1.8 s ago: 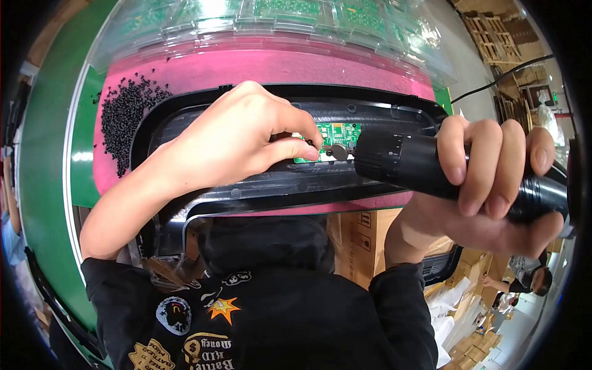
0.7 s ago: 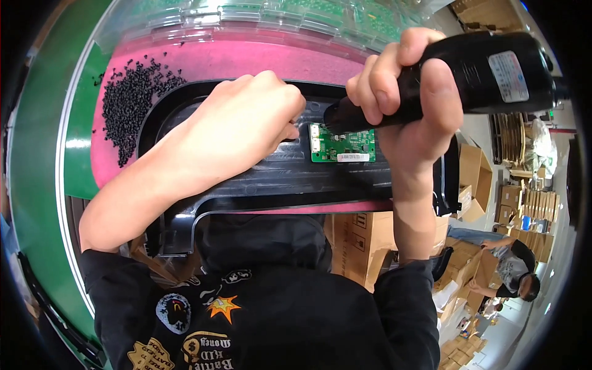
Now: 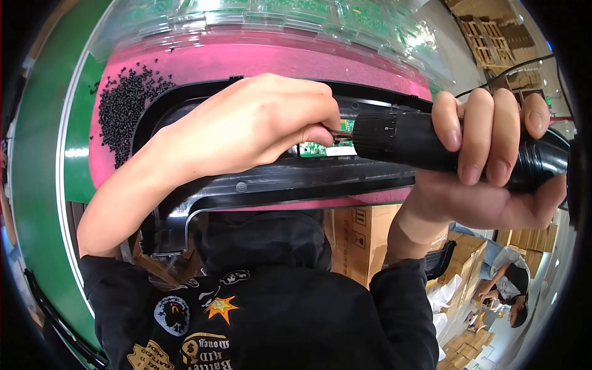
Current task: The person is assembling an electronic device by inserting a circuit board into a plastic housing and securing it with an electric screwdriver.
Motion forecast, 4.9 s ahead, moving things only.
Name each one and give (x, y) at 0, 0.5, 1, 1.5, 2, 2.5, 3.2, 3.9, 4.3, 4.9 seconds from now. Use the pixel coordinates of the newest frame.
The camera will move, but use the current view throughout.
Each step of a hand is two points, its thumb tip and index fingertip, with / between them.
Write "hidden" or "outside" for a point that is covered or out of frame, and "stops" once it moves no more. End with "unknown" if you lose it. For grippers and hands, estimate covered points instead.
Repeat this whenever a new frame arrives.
black electric screwdriver: (449, 145) (431, 128) (412, 108) (435, 151) (468, 138) (467, 121) (429, 67) (405, 87) stops
black plastic housing: (287, 166) (287, 166) (287, 166) (287, 166) (287, 166) (287, 166) (280, 132) (68, 20) (16, 220) (24, 239)
green circuit board: (331, 142) (331, 142) (331, 142) (331, 142) (331, 142) (331, 142) (328, 130) (50, 66) (20, 143) (14, 232)
black plastic housing: (439, 262) (439, 262) (439, 262) (439, 262) (439, 262) (439, 262) (439, 262) (416, 258) (418, 253) (387, 179)
left hand: (321, 139)/(323, 122) (318, 97)/(288, 97) (304, 107)/(304, 92) (312, 140)/(315, 122) (301, 166)/(332, 139) (361, 280)/(399, 230) (158, 190)/(138, 212) (45, 265)/(47, 223) (35, 264)/(34, 230) (116, 193)/(124, 166)
right hand: (559, 207)/(540, 129) (496, 141)/(421, 83) (420, 120)/(363, 67) (533, 256)/(517, 136) (507, 142)/(467, 104) (492, 125)/(449, 94) (457, 57)/(442, 56) (421, 239)/(423, 250) (417, 235)/(415, 237) (450, 236)/(453, 234)

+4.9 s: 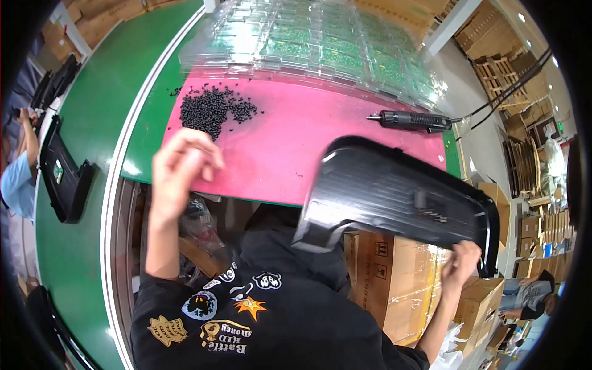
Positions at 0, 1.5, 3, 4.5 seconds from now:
black plastic housing: (398, 196) (325, 188) (322, 181) (322, 181)
green circuit board: hidden outside (343, 166) (352, 171)
left hand: (201, 151)/(210, 138) (219, 182)/(224, 178) (315, 175)/(325, 145) (229, 113)/(243, 95)
right hand: (457, 250)/(459, 246) outside (369, 179)/(374, 150) (443, 125)/(445, 117)

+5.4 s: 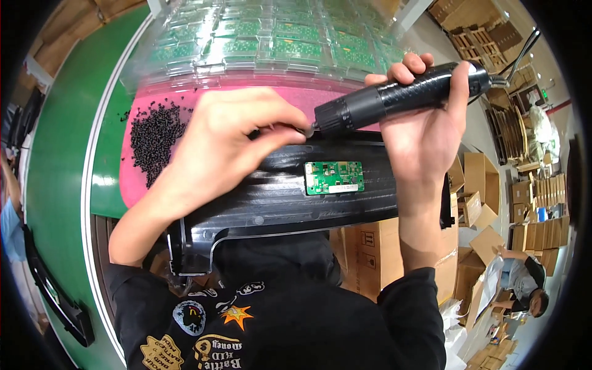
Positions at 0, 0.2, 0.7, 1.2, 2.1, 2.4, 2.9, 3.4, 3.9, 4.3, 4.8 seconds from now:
black electric screwdriver: (400, 96) (419, 123) (435, 159) (423, 144) (447, 137) (442, 135) (431, 122) (425, 170) (416, 167) (410, 137) (400, 124)
left hand: (287, 133)/(292, 120) (301, 143)/(306, 131) (304, 163)/(308, 154) (301, 167)/(307, 149) (307, 179)/(306, 169) (305, 187)/(306, 179) (293, 185)/(291, 179) (310, 163)/(315, 157) (306, 162)/(311, 153) (297, 162)/(297, 156) (296, 171)/(291, 162)
right hand: (469, 71)/(432, 60) (501, 117)/(461, 83) (533, 177)/(490, 118) (510, 142)/(455, 99) (491, 121)/(449, 99) (479, 119)/(439, 102) (453, 105)/(412, 95) (520, 221)/(482, 138) (519, 222)/(468, 122) (484, 150)/(409, 98) (442, 111)/(375, 91)

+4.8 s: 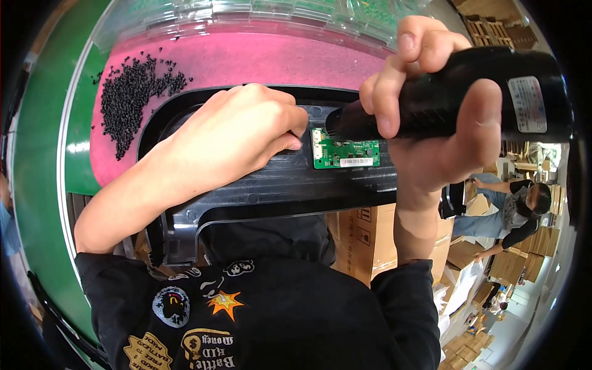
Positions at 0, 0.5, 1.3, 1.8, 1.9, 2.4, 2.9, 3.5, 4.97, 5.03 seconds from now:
black electric screwdriver: (444, 102) (449, 121) (452, 180) (449, 172) (444, 165) (442, 175) (457, 189) (463, 198) (477, 141) (478, 139)
left hand: (295, 139)/(289, 128) (297, 139)/(293, 128) (298, 160)/(304, 147) (312, 143)/(302, 131) (309, 135)/(293, 126) (302, 136)/(297, 125) (302, 152)/(301, 139) (312, 154)/(318, 141) (287, 104)/(307, 102) (277, 78)/(300, 70)
right hand: (515, 106)/(426, 50) (538, 167)/(467, 69) (545, 283)/(527, 153) (525, 235)/(464, 129) (526, 211)/(449, 115) (473, 309)/(419, 143) (533, 291)/(515, 167) (529, 299)/(542, 204) (515, 155)/(463, 103) (511, 152)/(463, 101)

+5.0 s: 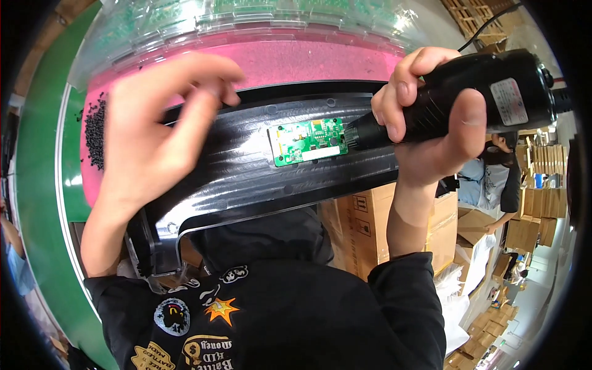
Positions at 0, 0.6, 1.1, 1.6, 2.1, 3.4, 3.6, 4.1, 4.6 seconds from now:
black electric screwdriver: (449, 102) (405, 42) (359, 59) stops
black plastic housing: (268, 162) (273, 161) (260, 155) hidden (43, 265) stops
green circuit board: (308, 141) (323, 144) (283, 131) hidden (37, 259) stops
left hand: (209, 89)/(231, 76) (153, 224)/(150, 239) (121, 247)/(123, 215) (42, 291)/(29, 241) (47, 244)/(50, 215) (182, 198)/(181, 192) (125, 257)/(118, 254) (224, 127)/(208, 127) (269, 102)/(253, 102)
right hand: (481, 104)/(413, 61) (448, 13)/(432, 17) (504, 190)/(477, 201) (404, 213)/(393, 226) (333, 194)/(340, 187) (298, 187)/(298, 180) (299, 191)/(299, 183) (321, 131)/(327, 131) (304, 76)/(285, 52)

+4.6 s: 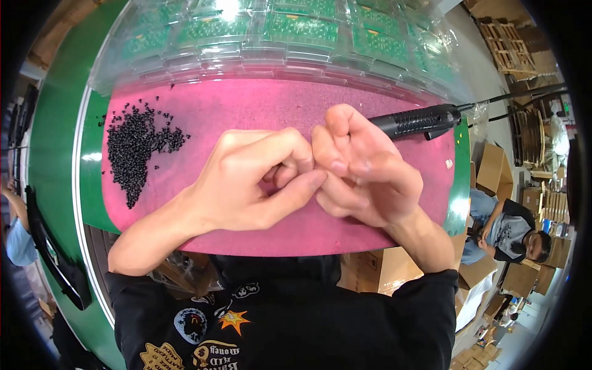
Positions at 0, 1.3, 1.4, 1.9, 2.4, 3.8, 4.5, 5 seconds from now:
left hand: (313, 172)/(297, 172) (302, 182)/(313, 157) (298, 187)/(321, 124) (308, 185)/(319, 84) (306, 181)/(284, 58) (320, 269)/(288, 53) (297, 175)/(291, 95) (317, 203)/(308, 75)
right hand: (356, 167)/(342, 131) (351, 200)/(348, 115) (353, 200)/(348, 114) (346, 199)/(347, 117) (346, 196)/(347, 115) (317, 194)/(350, 152) (374, 175)/(331, 104) (372, 177)/(338, 110)

